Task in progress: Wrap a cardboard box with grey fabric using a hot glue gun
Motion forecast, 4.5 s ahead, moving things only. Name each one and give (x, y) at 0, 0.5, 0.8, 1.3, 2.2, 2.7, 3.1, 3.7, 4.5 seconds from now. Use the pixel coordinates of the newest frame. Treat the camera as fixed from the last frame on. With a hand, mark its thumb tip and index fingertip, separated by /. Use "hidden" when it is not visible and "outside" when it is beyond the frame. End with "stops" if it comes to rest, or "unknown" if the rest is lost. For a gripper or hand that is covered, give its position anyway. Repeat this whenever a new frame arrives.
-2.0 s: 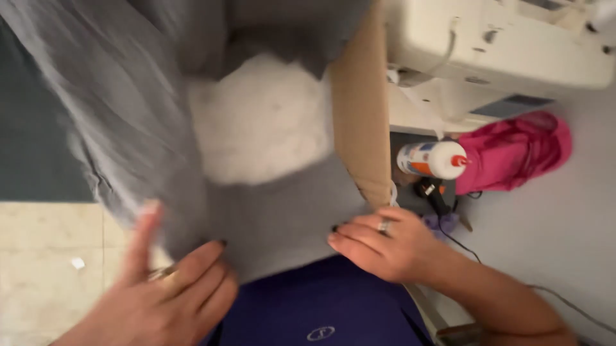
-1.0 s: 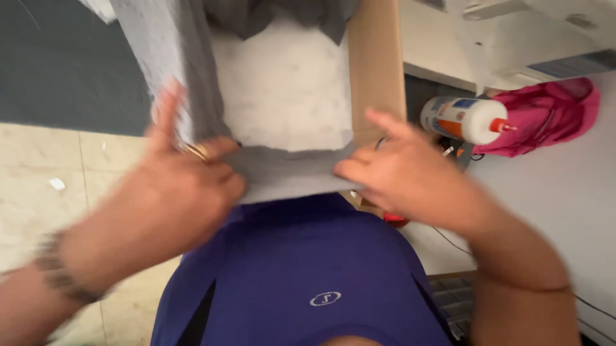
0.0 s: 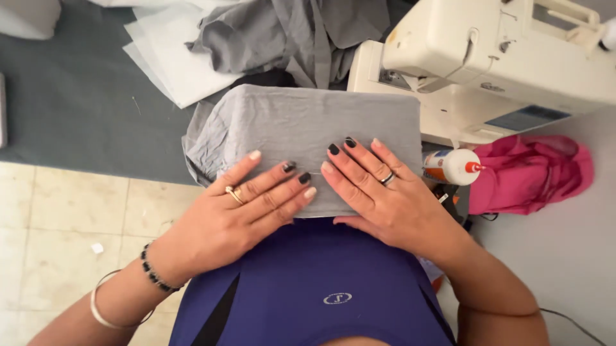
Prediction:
cardboard box: (322, 149) (308, 162) (317, 147) (311, 150) (302, 150) (310, 157) (310, 150) (310, 155) (323, 159)
grey fabric piece: (303, 139) (288, 155) (297, 133) (300, 145) (297, 145) (294, 140) (301, 140) (287, 141) (318, 153)
left hand: (285, 213)/(310, 191) (296, 244)/(296, 204) (282, 209)/(298, 160) (258, 184)/(268, 129) (248, 111)/(262, 90) (274, 164)/(286, 159) (286, 171)/(295, 119) (278, 178)/(296, 174) (291, 191)/(316, 134)
right hand: (330, 217)/(324, 170) (353, 242)/(332, 177) (334, 206)/(336, 149) (373, 198)/(362, 127) (357, 116)/(362, 99) (338, 153)/(344, 152) (328, 171)/(330, 118) (354, 173)/(366, 152) (334, 154)/(336, 111)

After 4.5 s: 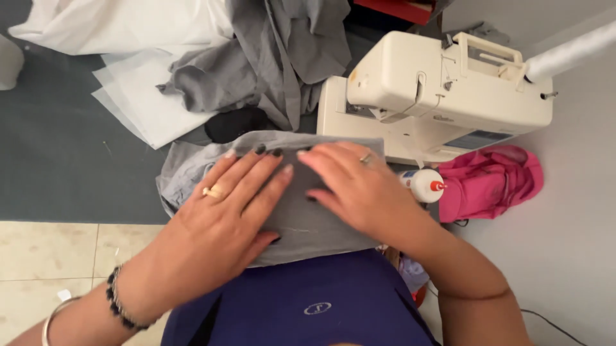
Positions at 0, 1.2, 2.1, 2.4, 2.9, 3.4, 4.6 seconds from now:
cardboard box: (298, 202) (289, 194) (282, 199) (270, 205) (273, 201) (258, 204) (216, 202)
grey fabric piece: (294, 197) (270, 182) (265, 189) (250, 197) (250, 193) (233, 196) (198, 190)
left hand: (271, 233)/(291, 181) (260, 249)/(266, 217) (259, 267)/(240, 228) (235, 264)/(241, 257) (235, 264)/(243, 265) (224, 277)/(234, 269) (182, 241)/(191, 225)
right hand: (309, 196)/(307, 158) (344, 235)/(354, 204) (294, 253)/(290, 209) (282, 257)/(291, 251) (291, 254)/(285, 254) (258, 279)/(245, 225) (239, 265)/(239, 242)

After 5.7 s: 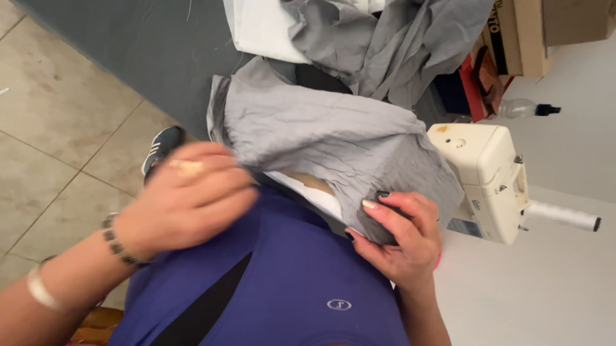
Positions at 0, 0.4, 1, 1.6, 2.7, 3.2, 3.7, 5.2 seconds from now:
cardboard box: (342, 173) (359, 163) (382, 196) (403, 200) (408, 186) (399, 201) (408, 178) (397, 195)
grey fabric piece: (332, 144) (349, 143) (367, 176) (399, 184) (393, 168) (381, 184) (408, 148) (439, 192)
left hand: (251, 191)/(251, 194) (326, 182)/(328, 183) (288, 209)/(297, 208) (397, 108)/(372, 118) (344, 219)/(348, 218) (312, 212)/(321, 190) (420, 263)/(435, 254) unknown
right hand: (351, 224)/(370, 205) (347, 229)/(366, 207) (333, 258)/(349, 222) (347, 249)/(359, 250) (356, 239)/(357, 237) (432, 161)/(432, 139) (478, 190)/(459, 188) (382, 254)/(400, 244)

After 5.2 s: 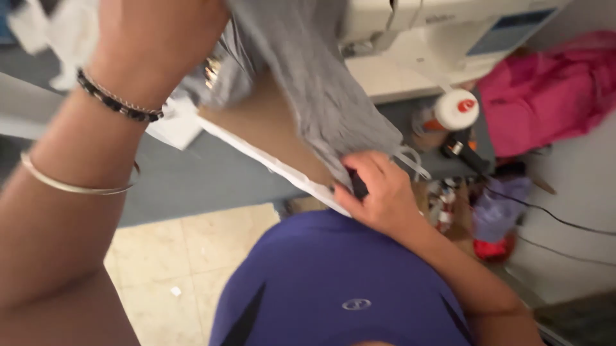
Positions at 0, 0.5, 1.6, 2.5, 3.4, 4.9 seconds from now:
cardboard box: (284, 135) (271, 146) (270, 162) (272, 152) (264, 151) (257, 135)
grey fabric piece: (322, 86) (296, 106) (303, 146) (310, 133) (303, 133) (313, 121)
right hand: (332, 185)/(344, 161) (316, 199)/(314, 158) (218, 90)/(208, 83) (221, 79)/(223, 79) (204, 82)/(213, 94) outside

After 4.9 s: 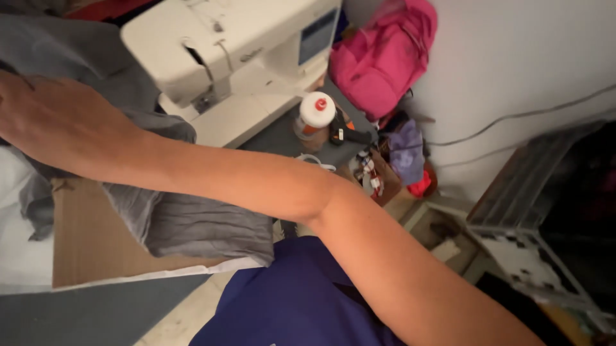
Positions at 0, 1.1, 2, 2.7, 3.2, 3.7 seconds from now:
left hand: (108, 268)/(95, 282) (403, 239)/(438, 252) (345, 224)/(344, 213) outside outside (43, 231)/(34, 204)
right hand: (10, 108)/outside (375, 180)/(373, 179) (369, 214)/(361, 209) outside outside outside

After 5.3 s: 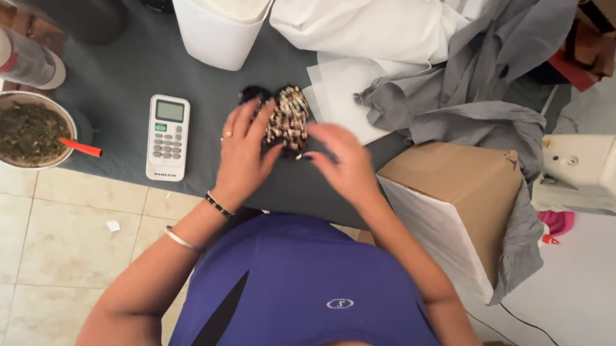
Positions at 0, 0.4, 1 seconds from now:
black and gold sequined pouch: (286, 120) (294, 103) (294, 103)
left hand: (280, 146)/(272, 102) (355, 207)/(376, 162) (256, 203)/(223, 49)
right hand: (305, 155)/(308, 128) (380, 172)/(388, 146) (508, 266)/(554, 169)

